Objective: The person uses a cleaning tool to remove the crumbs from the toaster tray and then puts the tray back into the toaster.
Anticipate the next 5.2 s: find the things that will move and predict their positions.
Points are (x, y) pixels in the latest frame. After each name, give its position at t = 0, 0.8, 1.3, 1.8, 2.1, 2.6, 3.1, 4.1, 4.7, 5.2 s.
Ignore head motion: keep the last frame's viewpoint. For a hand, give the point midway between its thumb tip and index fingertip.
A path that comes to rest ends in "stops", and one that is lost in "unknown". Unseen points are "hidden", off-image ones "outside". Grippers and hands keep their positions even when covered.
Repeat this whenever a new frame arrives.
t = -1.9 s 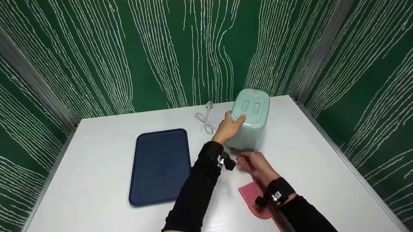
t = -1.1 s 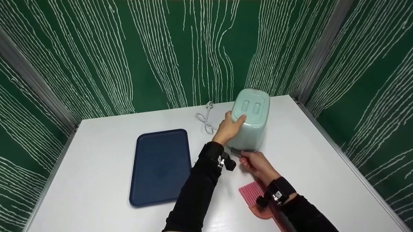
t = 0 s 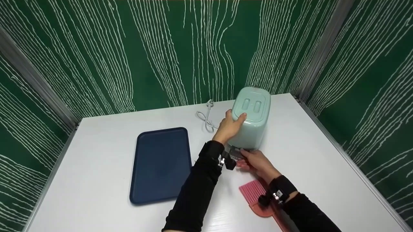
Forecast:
metal crumb tray with gray handle: (236, 153) (236, 154) (236, 155) (237, 156) (237, 156) (238, 156) (238, 157) (237, 158) (237, 160) (236, 163)
right hand: (247, 152) (246, 151) (245, 153) (244, 154) (244, 156) (244, 157) (242, 158) (239, 164) (240, 167) (240, 171)

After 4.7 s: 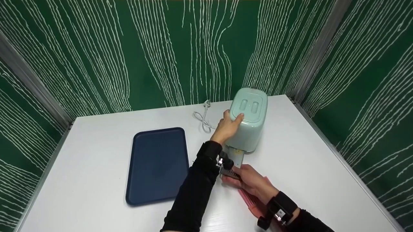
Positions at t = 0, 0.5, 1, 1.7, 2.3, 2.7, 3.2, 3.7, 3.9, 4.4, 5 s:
metal crumb tray with gray handle: (234, 160) (234, 163) (233, 165) (231, 168) (229, 169) (229, 167) (228, 165) (227, 164) (227, 164) (225, 162) (223, 158)
left hand: (244, 111) (244, 111) (244, 111) (244, 111) (244, 110) (244, 111) (240, 113) (236, 117) (233, 119) (221, 125) (211, 139)
right hand: (238, 167) (237, 171) (236, 172) (236, 177) (233, 179) (234, 178) (233, 176) (232, 176) (232, 175) (229, 173) (227, 168)

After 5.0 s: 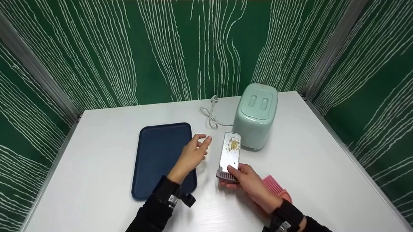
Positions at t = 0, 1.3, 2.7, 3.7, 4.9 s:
metal crumb tray with gray handle: (230, 155) (215, 150) (203, 152) (195, 150) (192, 148)
left hand: (218, 136) (215, 160) (213, 160) (204, 157) (200, 156)
right hand: (234, 166) (219, 162) (210, 164) (230, 171) (290, 192)

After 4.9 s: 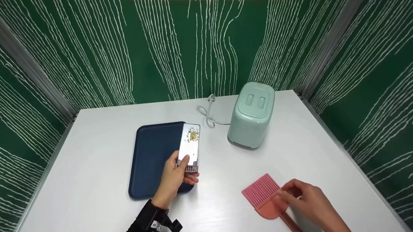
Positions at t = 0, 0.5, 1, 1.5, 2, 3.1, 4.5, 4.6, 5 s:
metal crumb tray with gray handle: (189, 147) (188, 147) (188, 147) (188, 147) (188, 147) (182, 144) (159, 147) (160, 148) (157, 153)
pink and orange hand brush: (267, 198) (267, 198) (268, 196) (268, 195) (271, 191) (271, 178) (205, 131) (199, 130) (183, 128)
left hand: (198, 154) (197, 154) (196, 154) (197, 154) (196, 155) (190, 150) (162, 152) (163, 153) (166, 154)
right hand: (287, 190) (291, 212) (289, 217) (292, 214) (293, 209) (290, 193) (231, 148) (227, 147) (211, 142)

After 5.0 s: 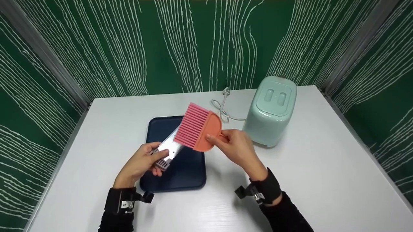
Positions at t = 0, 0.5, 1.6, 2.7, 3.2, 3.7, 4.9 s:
metal crumb tray with gray handle: (170, 148) (168, 151) (164, 154) (164, 152) (165, 148) (168, 144) (170, 145)
pink and orange hand brush: (201, 128) (190, 127) (182, 136) (187, 134) (189, 135) (199, 125) (198, 123)
right hand: (226, 140) (213, 138) (204, 145) (210, 143) (212, 144) (220, 137) (218, 136)

